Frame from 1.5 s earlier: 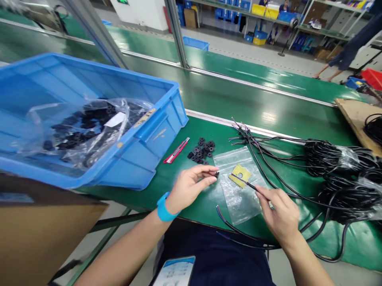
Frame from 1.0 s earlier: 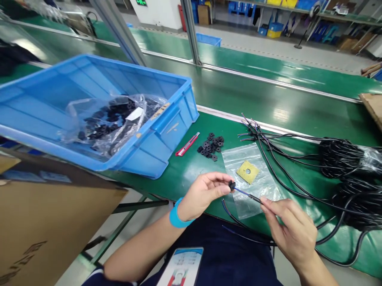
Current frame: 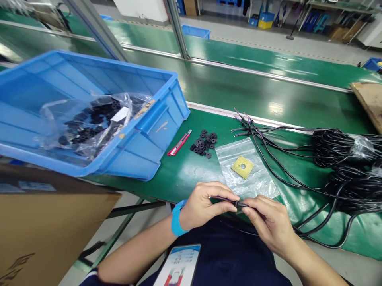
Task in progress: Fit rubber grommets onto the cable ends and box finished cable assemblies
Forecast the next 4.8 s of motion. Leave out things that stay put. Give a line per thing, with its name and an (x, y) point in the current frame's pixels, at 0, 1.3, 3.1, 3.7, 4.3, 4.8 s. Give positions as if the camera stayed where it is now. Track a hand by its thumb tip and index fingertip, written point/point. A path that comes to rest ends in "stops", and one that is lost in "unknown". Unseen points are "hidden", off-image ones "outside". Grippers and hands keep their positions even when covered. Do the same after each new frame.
black cable with stripped end: (244, 206) (275, 129) hidden hidden hidden hidden
black cable with stripped end: (230, 214) (230, 214) (244, 176) (258, 196) (247, 203) (247, 220)
black rubber grommet: hidden hidden (226, 192) (229, 180) (240, 198) (242, 220)
left hand: (238, 210)/(240, 201) (206, 164)/(207, 154) (229, 199)/(234, 194) (227, 182)/(227, 176) (242, 202)/(241, 194) (241, 220)/(248, 215)
right hand: (245, 208)/(240, 207) (274, 145)/(274, 131) (250, 186)/(250, 188) (264, 204)/(260, 196) (255, 206)/(249, 200) (246, 220)/(244, 229)

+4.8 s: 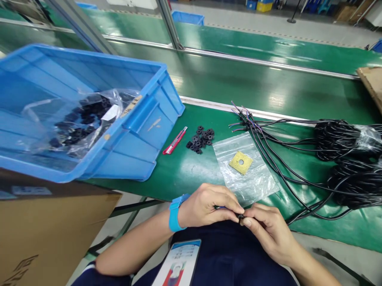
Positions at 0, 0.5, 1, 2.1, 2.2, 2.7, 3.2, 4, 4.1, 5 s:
black cable with stripped end: (245, 218) (245, 205) (245, 200) (251, 157) stops
black cable with stripped end: hidden hidden hidden (244, 218) (234, 211) (249, 169) (248, 171) (253, 181) (254, 188) (251, 204)
black rubber grommet: (241, 218) (240, 205) (240, 200) (245, 146) stops
black rubber grommet: hidden hidden hidden hidden hidden hidden hidden (219, 168) (223, 172) (243, 199)
left hand: (239, 221)/(246, 216) (240, 208)/(243, 200) (239, 210)/(238, 194) (240, 220)/(243, 214) (226, 215)/(234, 204) (209, 142)/(212, 135) (210, 158)/(213, 157) (216, 172)/(221, 162) (216, 174)/(224, 166) (250, 211)/(250, 194)
right hand: (244, 220)/(242, 229) (244, 207)/(240, 209) (245, 205)/(240, 202) (248, 233)/(246, 218) (241, 221)/(237, 209) (250, 174)/(250, 174) (256, 178)/(252, 170) (260, 191)/(255, 183) (260, 196)/(255, 188) (257, 207)/(253, 203)

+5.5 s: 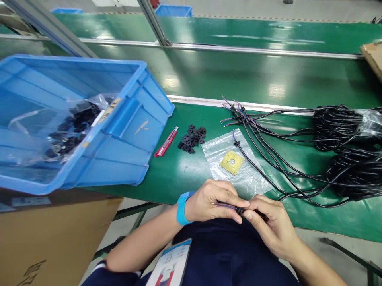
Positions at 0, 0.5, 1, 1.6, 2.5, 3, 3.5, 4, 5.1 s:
black cable with stripped end: (245, 211) (246, 204) (241, 195) (243, 157) hidden hidden hidden hidden hidden
black rubber grommet: (240, 211) (241, 203) (236, 194) (237, 144) hidden hidden hidden hidden hidden
bundle of black cable assemblies: (358, 173) (358, 173) (358, 173) (358, 173) outside outside outside outside (359, 163)
left hand: (243, 225)/(252, 206) (245, 214)/(251, 197) (238, 212)/(242, 186) (240, 132)/(236, 114) (297, 144)/(291, 148) (284, 152)/(283, 151) (299, 226)/(285, 218) outside/(283, 244) (284, 252)/(301, 240)
right hand: (245, 212)/(244, 219) (247, 207)/(243, 213) (242, 199)/(237, 195) (321, 206)/(324, 180) (323, 188)/(362, 157) (371, 184)/outside (362, 240)/(340, 232) (303, 245)/(295, 232) outside

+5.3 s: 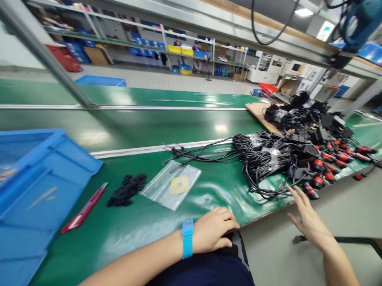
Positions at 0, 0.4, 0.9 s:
left hand: (232, 253)/(240, 231) (201, 256)/(208, 240) (170, 257)/(173, 240)

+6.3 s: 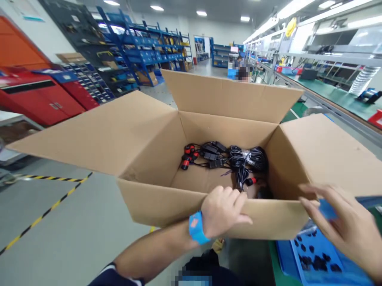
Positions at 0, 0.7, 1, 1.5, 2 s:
coiled black power cord: (241, 178) (241, 178) (232, 184) (208, 110) (217, 145)
left hand: (260, 223)/(241, 199) (246, 200)/(241, 196) (246, 202)/(241, 196) (245, 202)/(242, 194) (244, 199)/(241, 193)
right hand: (306, 207)/(303, 190) (243, 163)/(236, 162) (234, 179)/(236, 181) (218, 122)/(235, 122) (231, 160)/(235, 158)

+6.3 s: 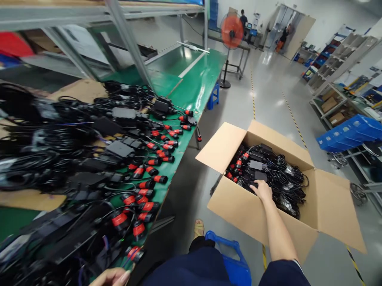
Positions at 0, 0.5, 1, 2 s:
right hand: (255, 179)/(257, 178) (94, 246)/(95, 236) outside outside

